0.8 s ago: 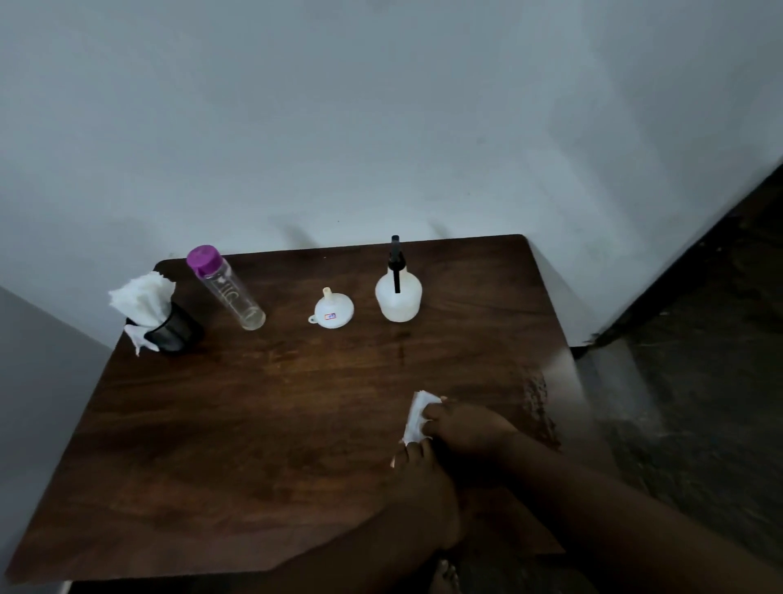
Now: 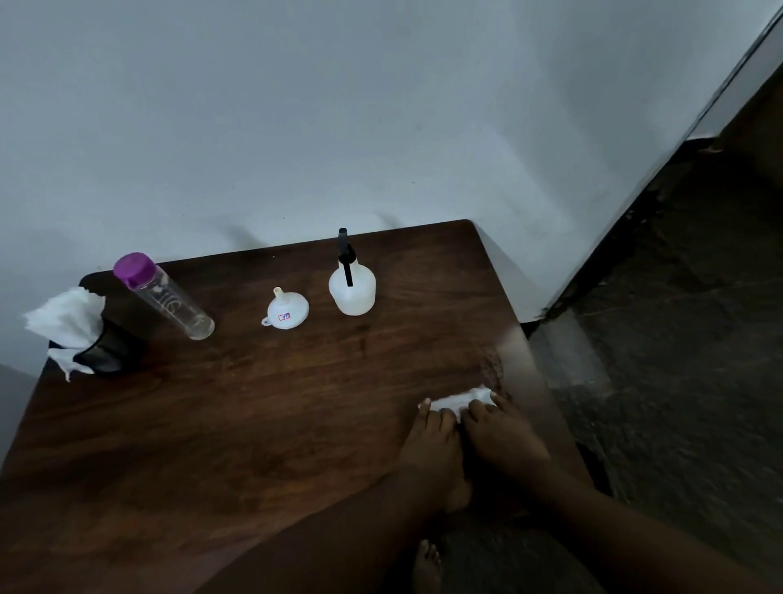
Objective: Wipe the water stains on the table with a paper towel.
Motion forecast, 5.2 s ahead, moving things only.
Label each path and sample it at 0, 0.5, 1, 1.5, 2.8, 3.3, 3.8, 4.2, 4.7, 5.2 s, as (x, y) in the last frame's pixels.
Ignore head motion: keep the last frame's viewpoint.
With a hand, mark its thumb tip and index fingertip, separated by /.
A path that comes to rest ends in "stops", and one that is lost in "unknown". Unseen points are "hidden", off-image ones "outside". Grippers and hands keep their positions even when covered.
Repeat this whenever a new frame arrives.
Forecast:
folded white paper towel: (461, 403) (408, 441) (300, 458) (171, 465) (329, 462) (435, 442) (476, 465) (475, 498) (566, 510) (687, 487)
left hand: (474, 472)/(469, 407) (384, 505)/(399, 451) (264, 525)/(286, 478) (138, 542)/(165, 485) (374, 551)/(351, 517) (480, 562)/(450, 524) (502, 520)/(481, 465) (473, 538)/(475, 490) (542, 536)/(567, 513) (677, 500)/(699, 500)
right hand: (475, 440)/(474, 431) (422, 506)/(421, 483) (299, 507)/(302, 481) (171, 511)/(179, 484) (349, 476)/(345, 467) (449, 448)/(433, 433) (485, 496)/(485, 488) (477, 518)/(478, 492) (561, 536)/(574, 511) (674, 514)/(682, 490)

